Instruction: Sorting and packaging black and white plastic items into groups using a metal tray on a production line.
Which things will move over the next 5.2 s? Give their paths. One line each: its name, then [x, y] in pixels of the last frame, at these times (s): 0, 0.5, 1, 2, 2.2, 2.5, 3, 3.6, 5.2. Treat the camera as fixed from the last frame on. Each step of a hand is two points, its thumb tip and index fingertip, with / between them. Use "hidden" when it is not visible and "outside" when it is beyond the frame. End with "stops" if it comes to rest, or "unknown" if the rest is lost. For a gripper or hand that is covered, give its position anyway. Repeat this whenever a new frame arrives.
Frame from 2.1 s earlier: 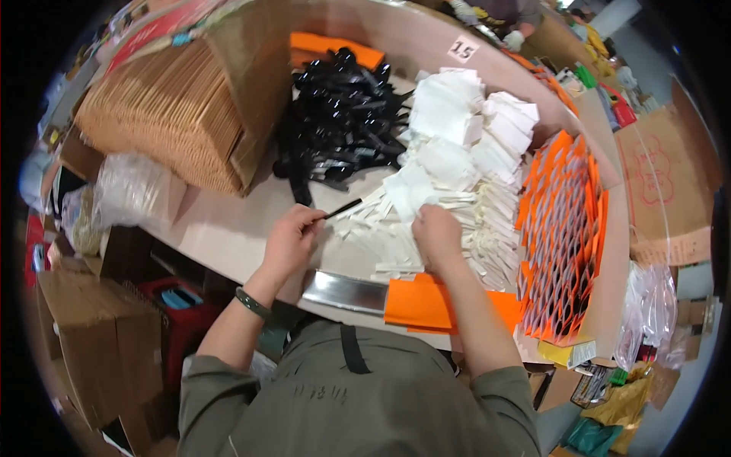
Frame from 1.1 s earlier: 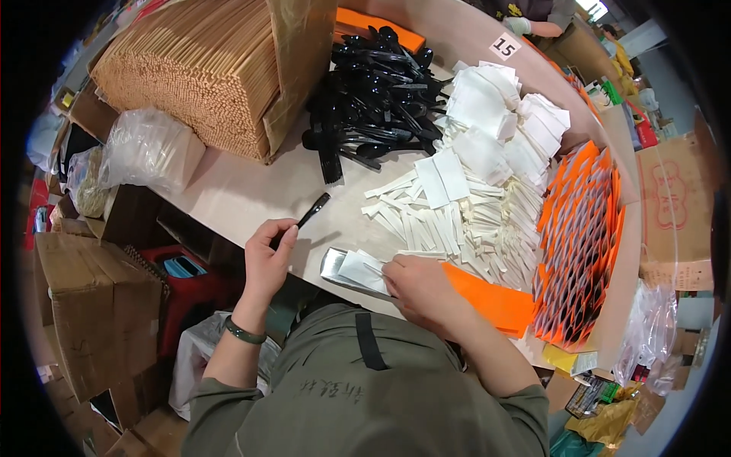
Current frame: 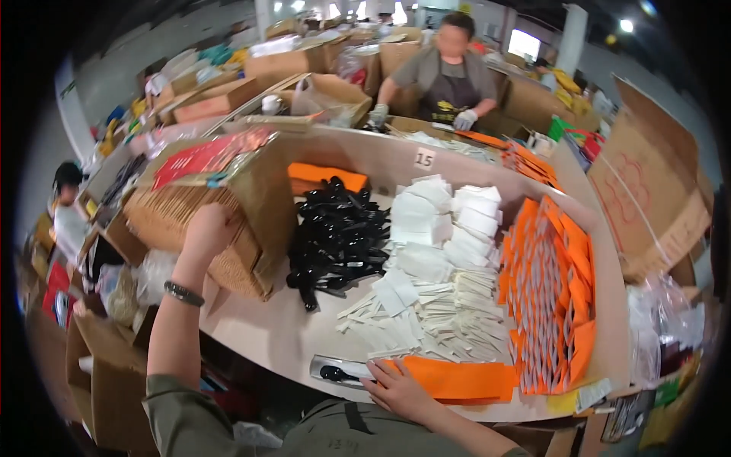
metal scoop tray: [344, 372] [344, 372] [350, 363] [392, 364] [435, 389] [376, 367] [357, 361] stops
orange paper sleeve: [455, 378] [455, 378] [426, 384] [446, 385] hidden hidden hidden hidden hidden
orange paper sleeve: hidden hidden [490, 376] [490, 376] [490, 376] [467, 380] [449, 383] stops
black plastic spoon: hidden hidden hidden hidden hidden hidden hidden [327, 294] [342, 366]
wooden chopsticks: hidden [257, 303] [349, 353] hidden hidden hidden hidden hidden hidden
left hand: [233, 221]/[228, 223] [242, 324]/[246, 323] [346, 361]/[333, 344] [378, 407]/[379, 388] [387, 414]/[393, 400] [343, 387]/[346, 358] [352, 424]/[375, 400] [319, 294]/[324, 290] [334, 369]/[338, 359]
right hand: [373, 396]/[365, 381] [387, 391]/[373, 378] [374, 394]/[376, 372] [448, 384]/[449, 366] [406, 384]/[414, 372] [408, 373]/[417, 376] [410, 336]/[421, 337] [394, 304]/[398, 307] [596, 306]/[602, 300]

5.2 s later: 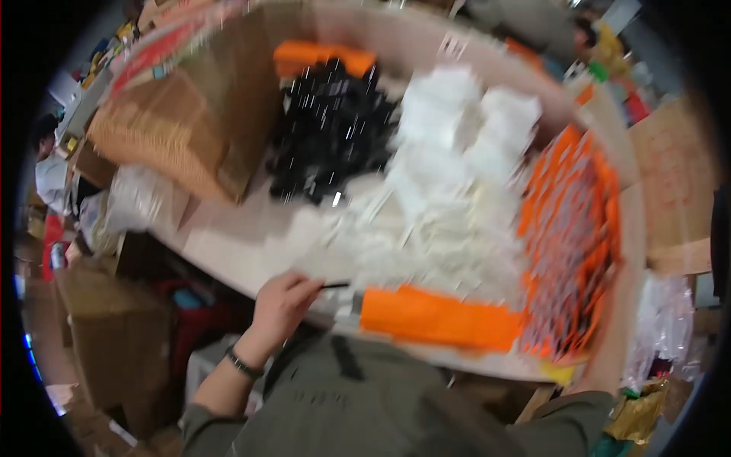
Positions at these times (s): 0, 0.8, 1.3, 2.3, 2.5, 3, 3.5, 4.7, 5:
metal scoop tray: [343, 306] [343, 306] [343, 306] [359, 287] [377, 301] [415, 328] [358, 296] [332, 290] [332, 290]
orange paper sleeve: [434, 318] [434, 318] [434, 318] [440, 318] [440, 319] [417, 321] hidden hidden hidden
orange paper sleeve: hidden hidden hidden hidden hidden [501, 326] [465, 324] [450, 322] [450, 322]
black plastic spoon: [326, 287] [333, 271] [333, 271] hidden hidden hidden hidden hidden hidden
black plastic spoon: hidden hidden hidden hidden hidden hidden hidden [324, 191] [342, 295]
white folded napkin: hidden hidden hidden hidden [412, 193] [412, 193] [412, 193] [325, 292] [355, 300]
left hand: [314, 293]/[320, 282] [192, 123]/[192, 110] [147, 139]/[150, 135] [359, 311]/[366, 272] [336, 280]/[342, 269] [373, 350]/[382, 325] [325, 312]/[329, 277] [319, 202]/[321, 194] [310, 289]/[319, 284]
right hand: [610, 277]/[617, 272] [366, 314]/[356, 293] [372, 317]/[369, 297] [373, 318]/[379, 300] [356, 314]/[362, 305] [434, 340]/[442, 307] [394, 302]/[403, 307] [342, 301]/[340, 285] [491, 273]/[501, 259]

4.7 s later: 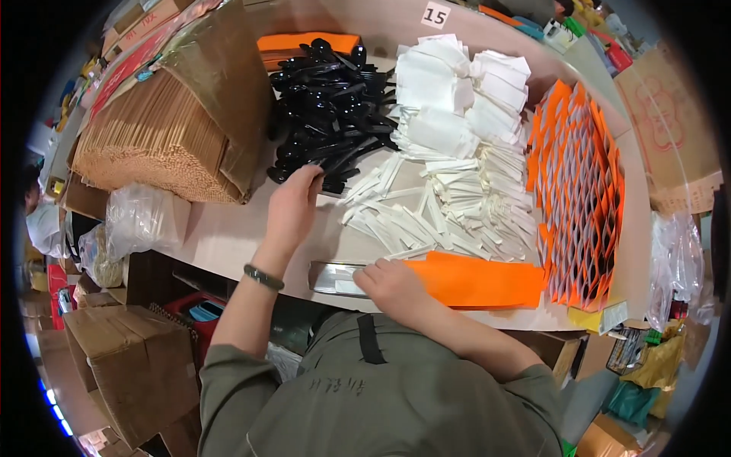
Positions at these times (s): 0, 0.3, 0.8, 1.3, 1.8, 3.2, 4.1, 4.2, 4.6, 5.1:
metal scoop tray: [345, 279] [345, 279] [345, 279] [345, 279] [345, 279] [378, 196] [369, 275] [373, 273] [371, 280] [357, 278]
orange paper sleeve: [473, 282] [473, 282] [473, 282] [473, 282] [473, 282] [639, 196] hidden hidden hidden hidden
orange paper sleeve: hidden hidden hidden hidden hidden [509, 290] [492, 280] [493, 279] [477, 287] [477, 287]
black plastic spoon: [329, 177] [367, 277] [355, 277] [355, 277] [355, 277] hidden hidden hidden hidden hidden
white folded napkin: [348, 279] [382, 279] [382, 279] [382, 279] [382, 279] hidden hidden hidden hidden hidden
left hand: [322, 190]/[323, 182] [330, 279]/[338, 272] [217, 242]/[219, 227] [144, 133]/[145, 126] [173, 233]/[180, 236] [351, 262]/[342, 240] [336, 305]/[339, 265] [337, 305]/[344, 264] [376, 278]/[374, 226] [424, 152]/[439, 123]
right hand: [366, 284]/[361, 268] [509, 226]/[516, 211] [604, 205]/[608, 200] [606, 208]/[607, 196] [404, 310]/[393, 287] [576, 178]/[588, 165] [420, 276]/[428, 280] [422, 274]/[430, 278] [416, 224]/[427, 222] [423, 233]/[428, 230]

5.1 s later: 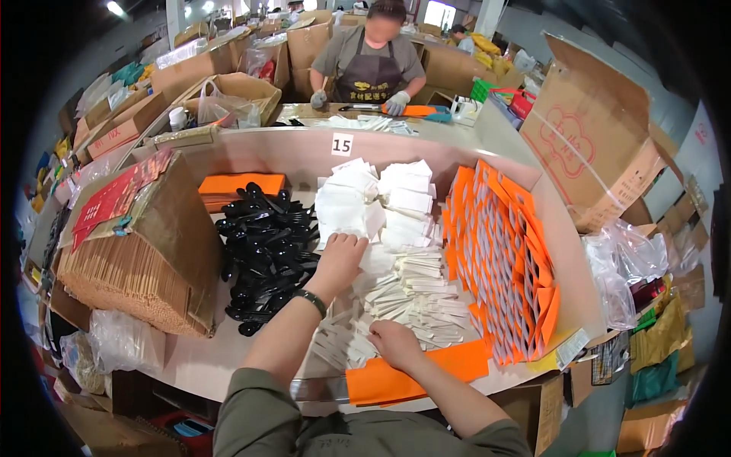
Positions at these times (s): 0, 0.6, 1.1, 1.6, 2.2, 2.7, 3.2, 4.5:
orange paper sleeve: [418, 372] [418, 372] [418, 372] [418, 372] [418, 372] [418, 372] [418, 372] [435, 384]
black plastic spoon: hidden hidden [279, 317] [272, 332] [286, 310] [316, 380] [317, 386] hidden
stack of white napkins: [363, 254] [344, 310] stops
left hand: [357, 269]/[364, 241] [281, 334]/[280, 309] [279, 325]/[279, 319] [272, 340]/[267, 335] [279, 320]/[277, 312] [296, 367]/[301, 361] [158, 255]/[150, 257] [318, 399]/[310, 364]
right hand: [370, 339]/[374, 335] [389, 219]/[391, 220] [354, 322]/[355, 316] [348, 341]/[354, 338] [324, 389]/[330, 384] [355, 397]/[339, 385] [358, 398]/[351, 388] [348, 404]/[342, 391]

